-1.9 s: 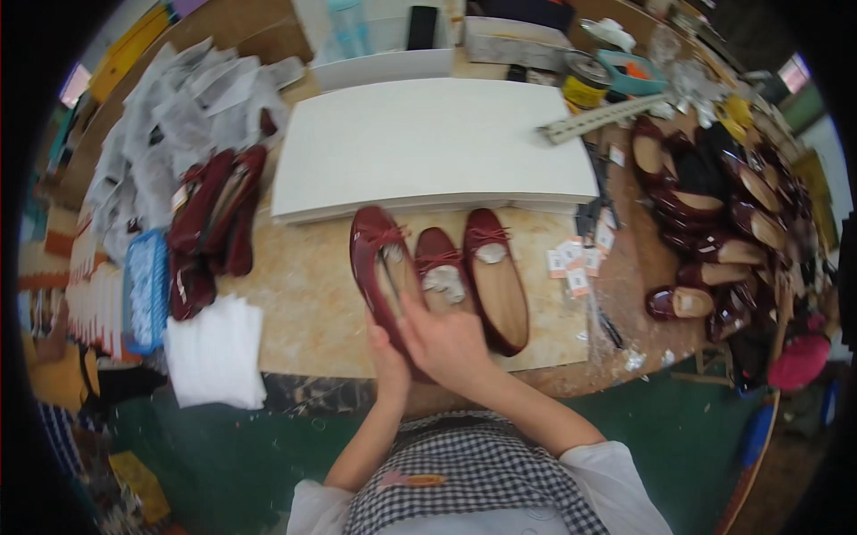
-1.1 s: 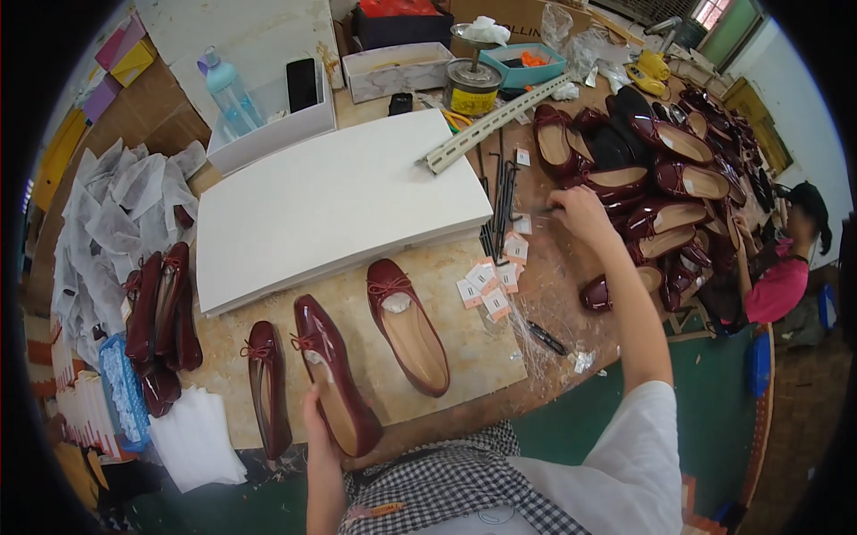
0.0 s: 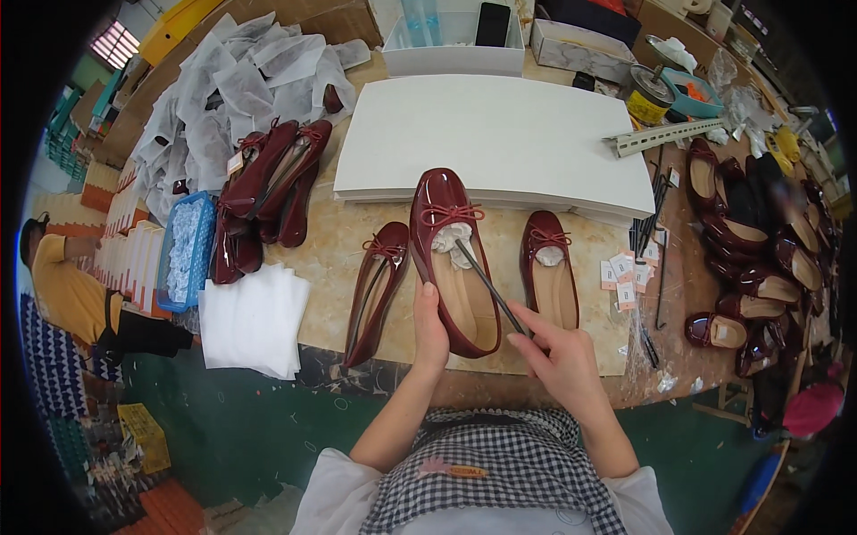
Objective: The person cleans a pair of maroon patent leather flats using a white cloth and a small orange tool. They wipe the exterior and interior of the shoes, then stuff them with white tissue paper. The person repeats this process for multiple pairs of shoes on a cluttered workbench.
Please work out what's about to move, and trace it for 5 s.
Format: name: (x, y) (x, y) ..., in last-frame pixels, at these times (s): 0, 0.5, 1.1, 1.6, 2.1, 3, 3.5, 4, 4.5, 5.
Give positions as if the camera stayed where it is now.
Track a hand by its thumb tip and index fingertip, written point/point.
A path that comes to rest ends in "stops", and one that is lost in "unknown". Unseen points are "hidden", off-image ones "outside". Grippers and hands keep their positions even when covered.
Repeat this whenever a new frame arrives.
maroon patent flat with bow: (376, 290) (376, 290) (376, 290) (376, 290) (376, 290) (376, 290) (376, 290) (363, 292) (225, 202) hidden
maroon patent flat with bow: (453, 261) (465, 268) (456, 278) (426, 290) (426, 290) (426, 290) (426, 290) (421, 285) (253, 202) hidden
maroon patent flat with bow: (549, 270) (549, 270) (549, 270) (549, 270) (512, 292) (500, 268) (509, 285) (450, 323) (283, 201) (291, 196)
thin black plastic stick: (490, 288) (484, 282) (471, 267) (419, 299) (419, 299) (419, 299) (419, 299) (419, 291) hidden hidden
thin black plastic stick: hidden hidden hidden (666, 268) (562, 266) (527, 283) (518, 287) (436, 330) hidden hidden
left hand: (426, 284)/(438, 263) (442, 297)/(440, 263) (437, 312)/(446, 284) (519, 308)/(490, 261) (518, 296)/(546, 296) (500, 299)/(485, 259) (507, 318)/(493, 285) (414, 324)/(405, 293) (198, 199)/(197, 193) (286, 175)/(290, 159)
right hand: (521, 337)/(520, 309) (507, 325)/(501, 302) (483, 295)/(486, 276) (661, 290)/(670, 296) (574, 307)/(580, 278) (543, 330)/(543, 304) (520, 324)/(528, 295) (555, 327)/(546, 305) (644, 304)/(640, 289) (692, 190)/(711, 185)

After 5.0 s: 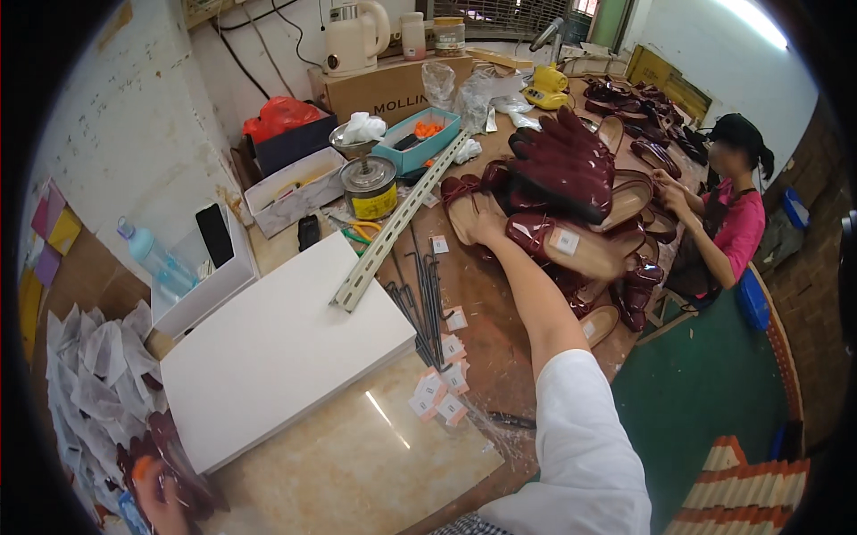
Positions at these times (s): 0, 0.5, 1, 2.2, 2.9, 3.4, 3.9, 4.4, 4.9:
maroon patent flat with bow: hidden (423, 299) (348, 520) outside stops
maroon patent flat with bow: hidden (384, 219) (354, 466) stops
maroon patent flat with bow: hidden hidden (559, 355) (378, 451) (375, 459) (376, 455) (369, 459) stops
white tissue paper sheet: hidden hidden hidden (259, 368) (404, 448) (377, 451) (353, 453) stops
white tissue paper sheet: hidden hidden hidden hidden (262, 371) (262, 371) (250, 375) (348, 505) (344, 481)
left hand: (164, 481)/(157, 466) (321, 487)/(302, 452) (320, 520)/(285, 496) (273, 376)/(257, 364) (404, 487)/(400, 474) (455, 500)/(435, 503) (253, 378)/(232, 358) (350, 504)/(329, 483) (420, 510)/(407, 513)
right hand: (468, 229)/(485, 206) (437, 307)/(439, 303) (582, 344)/(575, 333) (379, 462)/(374, 439) (414, 462)/(395, 428) (378, 440)/(363, 405) (412, 461)/(397, 426) (377, 506)/(357, 458) (350, 470)/(330, 462)

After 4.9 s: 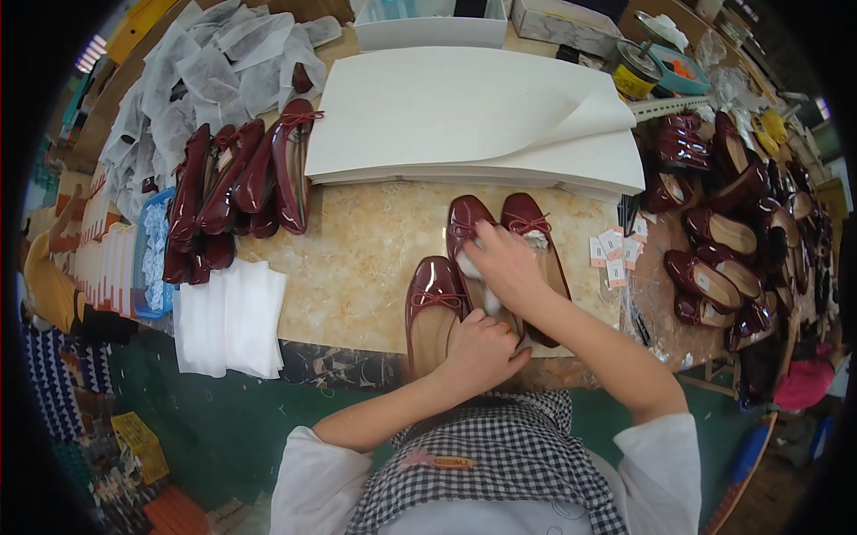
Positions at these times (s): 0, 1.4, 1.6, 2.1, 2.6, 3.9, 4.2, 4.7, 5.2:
maroon patent flat with bow: (435, 316) (435, 316) (435, 316) (426, 294) (408, 290) (401, 264) (428, 264) (439, 242) (436, 262)
thin black plastic stick: hidden hidden hidden hidden hidden hidden (686, 272) (494, 257) (467, 253)
white tissue paper sheet: (475, 272) (475, 238) stops
white tissue paper sheet: (469, 116) (432, 330) (473, 269) (436, 316) hidden (401, 242) (432, 241) (433, 222) (435, 232)
left hand: (524, 348)/(505, 345) (428, 307)/(406, 258) (433, 366)/(427, 334) (477, 385)/(470, 372) (461, 385)/(458, 372) (367, 277)/(414, 273) (386, 271)/(440, 273) (409, 264)/(434, 249) (403, 287)/(434, 262)
right hand: (484, 266)/(473, 245) (457, 348)/(449, 284) (480, 278)/(464, 252) (429, 290)/(426, 279) (406, 313)/(404, 291) (672, 289)/(676, 275) (684, 276)/(683, 265) (532, 309)/(528, 273) (477, 288)/(479, 254)

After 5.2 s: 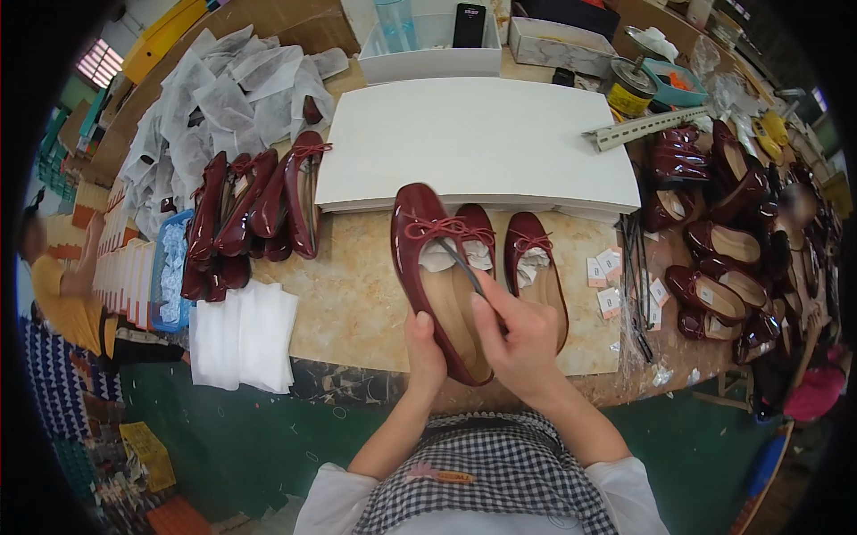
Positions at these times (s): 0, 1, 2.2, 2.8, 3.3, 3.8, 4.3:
maroon patent flat with bow: (439, 284) (343, 300) (343, 300) (343, 300) (343, 300) (343, 300) (341, 291)
maroon patent flat with bow: (475, 243) (463, 271) (384, 299) (384, 299) (384, 299) (384, 299) (408, 271)
maroon patent flat with bow: (534, 274) (534, 274) (541, 283) (496, 288) (438, 273) (454, 292) (414, 330)
thin black plastic stick: (469, 276) (332, 311) (332, 311) (332, 311) (332, 311) (332, 311) hidden
thin black plastic stick: hidden (547, 297) (378, 308) (378, 308) (378, 308) (378, 308) hidden
thin black plastic stick: hidden hidden (644, 233) (657, 304) (483, 295) (483, 280) (411, 332)
white tissue paper sheet: (532, 265) (532, 265) (532, 266) (495, 266) (435, 256) (451, 272) (427, 312)
white tissue paper sheet: (478, 254) (466, 254) (398, 278) stops
white tissue paper sheet: (437, 255) (350, 280) (350, 280) (350, 280) (350, 280) (350, 280) hidden
left hand: (407, 307)/(439, 284) (447, 292)/(461, 277) (510, 296)/(495, 257) (445, 290)/(492, 292) (393, 295)/(426, 267) (438, 323)/(447, 286) (396, 322)/(400, 291)
right hand: (473, 306)/(475, 275) (561, 327)/(562, 295) (634, 238)/(647, 229) (667, 299)/(660, 296) (512, 354)/(506, 317) (492, 314)/(492, 287) (536, 332)/(525, 308)

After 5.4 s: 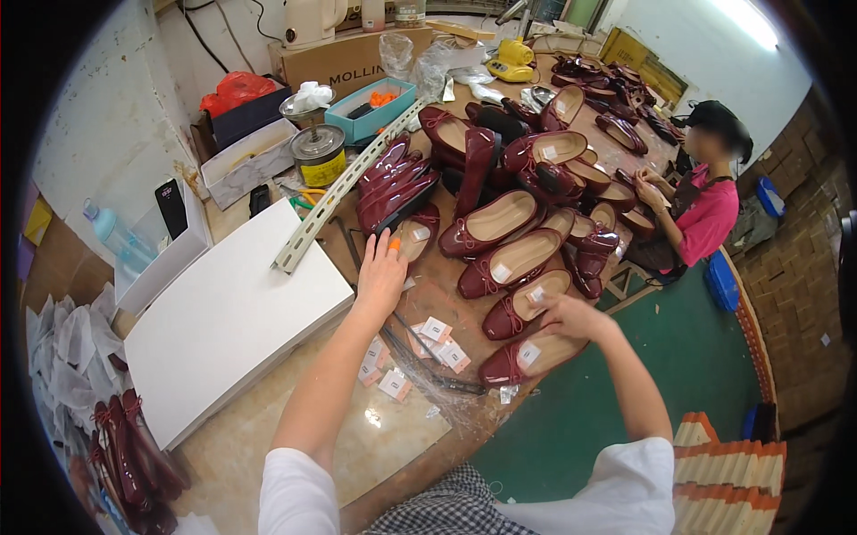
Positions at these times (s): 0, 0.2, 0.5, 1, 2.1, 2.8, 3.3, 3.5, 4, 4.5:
maroon patent flat with bow: (416, 235) (418, 270) (270, 454) (246, 497) stops
maroon patent flat with bow: (532, 356) (534, 352) (392, 435) (224, 495) (224, 495) (224, 495) (224, 495) (224, 495) (272, 449) (269, 437)
maroon patent flat with bow: (526, 305) (531, 304) (430, 380) (336, 446) (324, 431) (302, 457) stops
white tissue paper sheet: (234, 318) (234, 318) (234, 318) (223, 317) (365, 444) (320, 422) stops
white tissue paper sheet: hidden hidden hidden hidden (214, 333) (212, 333) (323, 420) (294, 471) (299, 442) (280, 428)
left hand: (401, 275)/(402, 250) (413, 322)/(402, 300) (350, 503)/(325, 503) (216, 335)/(193, 307) (410, 475)/(384, 457) (246, 357)/(219, 334) (357, 493)/(351, 482) (283, 473)/(263, 451) (369, 474)/(343, 462) (316, 438)/(298, 436)
right hand: (546, 328)/(542, 323) (547, 329)/(544, 325) (451, 417)/(442, 406) (360, 450)/(346, 431) (367, 427)/(354, 416) (365, 415)/(350, 385) (348, 429)/(334, 416) (314, 472)/(297, 426) (297, 437)/(278, 427) (289, 423)/(268, 392)

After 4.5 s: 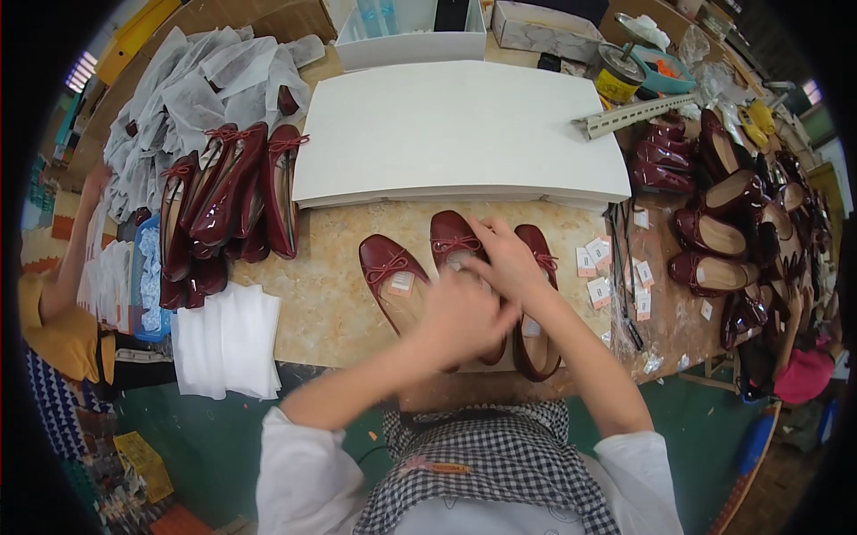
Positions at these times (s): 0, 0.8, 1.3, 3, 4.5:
maroon patent flat with bow: (396, 285) (396, 285) (380, 294) (407, 294) (401, 268)
maroon patent flat with bow: (462, 261) (463, 280) stops
thin black plastic stick: hidden hidden hidden (614, 278) (440, 282)
white tissue paper sheet: (458, 128) (497, 347) (414, 303) (384, 258) (392, 236)
left hand: (505, 292)/(477, 279) (471, 338)/(463, 305) (449, 328)/(434, 306) (350, 307)/(413, 295) (365, 299)/(403, 271)
right hand: (474, 261)/(476, 219) (504, 317)/(501, 279) (430, 289)/(423, 280) (621, 264)/(625, 268) (474, 331)/(462, 306)

